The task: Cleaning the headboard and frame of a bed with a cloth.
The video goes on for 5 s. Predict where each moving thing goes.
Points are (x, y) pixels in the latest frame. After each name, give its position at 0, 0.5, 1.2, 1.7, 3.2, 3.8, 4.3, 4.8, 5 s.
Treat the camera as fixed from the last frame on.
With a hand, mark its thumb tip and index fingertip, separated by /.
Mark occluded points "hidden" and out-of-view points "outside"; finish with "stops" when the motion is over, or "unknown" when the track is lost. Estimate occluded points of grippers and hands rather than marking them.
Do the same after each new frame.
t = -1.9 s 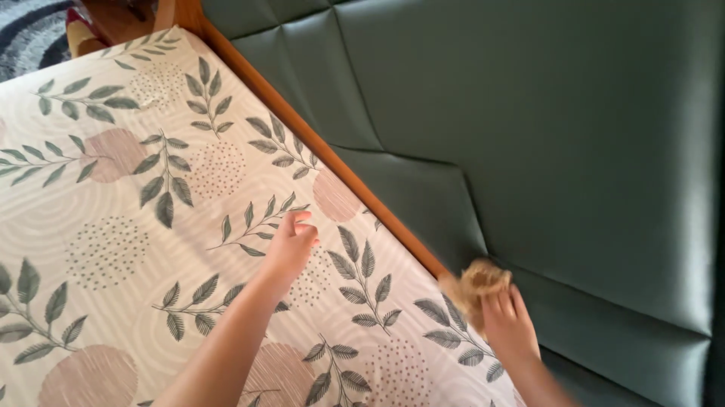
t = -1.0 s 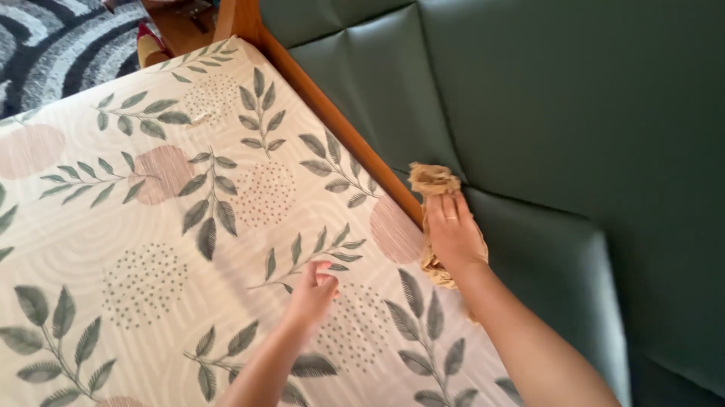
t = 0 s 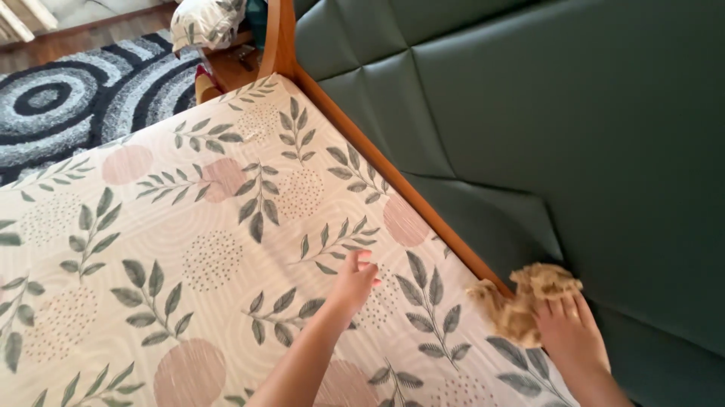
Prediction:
tan cleaning cloth: (527, 301) (527, 358) (555, 328) (679, 404) outside outside (674, 392) outside outside
left hand: (373, 268)/(369, 254) (404, 265)/(400, 251) (461, 279)/(455, 256) (548, 346)/(535, 311) outside outside/(682, 392) (615, 357)/(622, 326) outside outside
right hand: (539, 319)/(541, 289) (553, 392)/(551, 370) (572, 347)/(572, 323) outside/(700, 392) outside outside outside outside outside

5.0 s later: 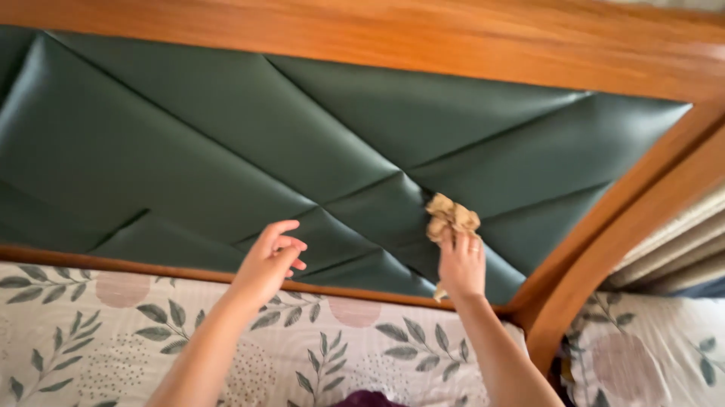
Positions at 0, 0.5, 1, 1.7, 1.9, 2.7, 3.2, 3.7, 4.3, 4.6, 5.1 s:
tan cleaning cloth: (451, 222) (521, 362) (584, 226) (464, 207) (509, 156) (557, 159) (497, 214) (681, 166) (467, 254) (543, 308) (592, 222)
left hand: (293, 246)/(295, 226) (345, 247)/(345, 229) (412, 202)/(410, 192) (401, 186)/(401, 182) (401, 186)/(403, 184) (393, 186)/(400, 187) (395, 188)/(400, 185) (391, 191)/(397, 187) (391, 195)/(400, 184) (392, 202)/(400, 186) (394, 202)/(405, 187)
right hand: (447, 247)/(448, 226) (522, 321)/(524, 315) (550, 212)/(586, 205) (452, 222)/(449, 201) (498, 178)/(493, 156) (507, 178)/(502, 158) (473, 218)/(497, 202) (630, 191)/(690, 165) (474, 270)/(476, 247) (538, 319)/(542, 295) (553, 216)/(601, 206)

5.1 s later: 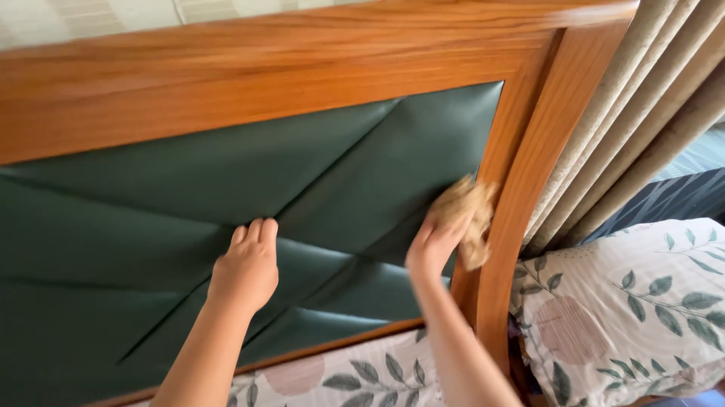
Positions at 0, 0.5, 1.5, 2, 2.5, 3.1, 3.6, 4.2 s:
tan cleaning cloth: (467, 215) (437, 264) (373, 327) (307, 316) (237, 362) (123, 371) (240, 298) outside
left hand: (263, 257)/(271, 236) (255, 258)/(264, 235) (210, 325)/(224, 284) outside/(56, 396) outside outside outside/(56, 405) (116, 401)/(106, 400)
right hand: (433, 217)/(469, 198) (438, 277)/(445, 253) (355, 306)/(361, 303) (287, 313)/(316, 307) (221, 359)/(251, 341) (151, 345)/(140, 344) (264, 278)/(246, 274) (234, 393)/outside

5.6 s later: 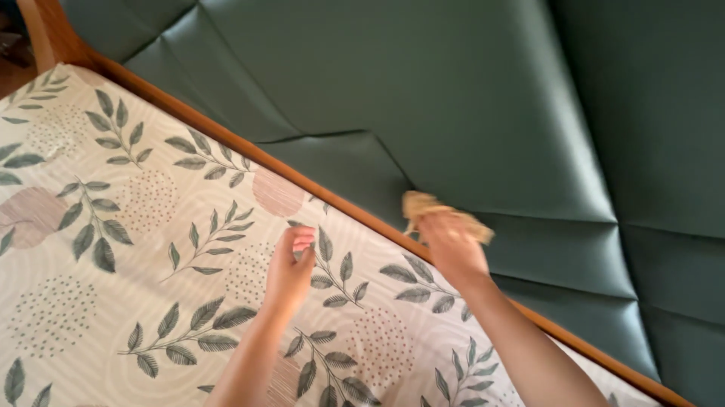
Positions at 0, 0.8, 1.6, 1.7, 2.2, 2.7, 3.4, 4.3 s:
tan cleaning cloth: (439, 217) (557, 234) (557, 245) (578, 264) (474, 280) (385, 188) (429, 229) (542, 178)
left hand: (309, 253)/(311, 235) (356, 257)/(358, 234) (349, 263)/(347, 237) (371, 266)/(369, 240) (360, 274)/(356, 248) (294, 268)/(289, 243) (345, 271)/(342, 244) (385, 262)/(381, 232)
right hand: (435, 240)/(430, 213) (541, 258)/(545, 244) (546, 275)/(540, 250) (572, 289)/(567, 267) (472, 304)/(455, 278) (392, 211)/(385, 187) (422, 252)/(413, 232) (539, 217)/(530, 190)

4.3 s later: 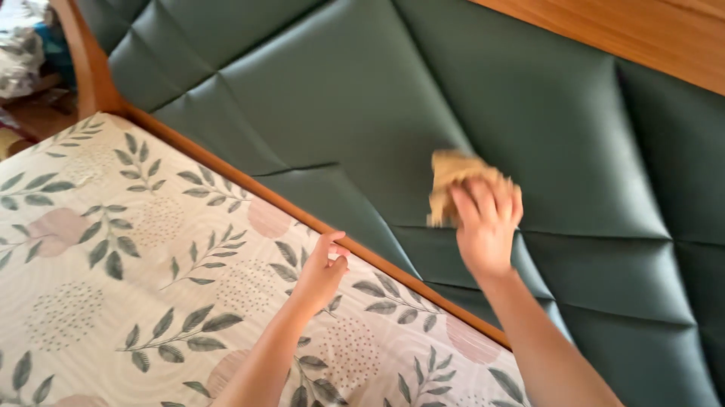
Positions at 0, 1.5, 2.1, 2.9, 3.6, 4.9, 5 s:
tan cleaning cloth: (464, 184) (411, 284) (539, 341) (428, 302) (670, 334) (601, 126) (565, 63)
left hand: (342, 260)/(341, 235) (300, 277)/(302, 254) (354, 286)/(354, 261) (328, 292)/(327, 269) (426, 294)/(423, 266) (468, 164)/(471, 131) (444, 134)/(450, 100)
right hand: (466, 218)/(455, 194) (400, 276)/(420, 271) (540, 359)/(533, 338) (446, 301)/(459, 303) (669, 329)/(703, 339) (601, 162)/(596, 136) (561, 100)/(554, 75)

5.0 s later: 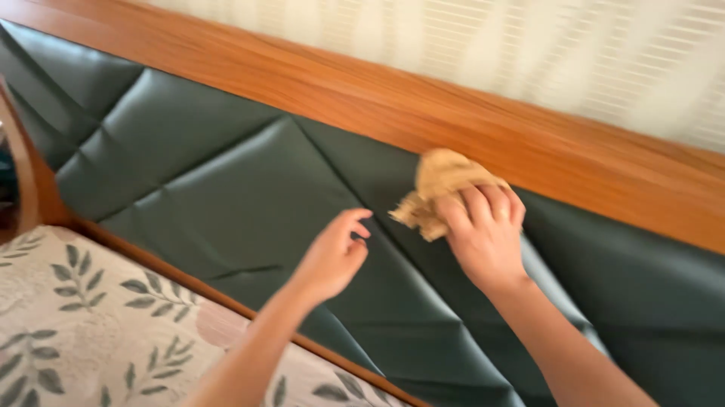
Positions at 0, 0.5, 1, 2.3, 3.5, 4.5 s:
tan cleaning cloth: (446, 190) (381, 177) (486, 172) outside outside outside
left hand: (361, 244)/(364, 214) (255, 126)/(261, 94) (318, 122)/(332, 95) (669, 219)/(627, 229) outside/(705, 190) (677, 245)/(707, 170)
right hand: (449, 219)/(438, 201) (400, 199)/(396, 189) (464, 193)/(494, 150) outside outside outside

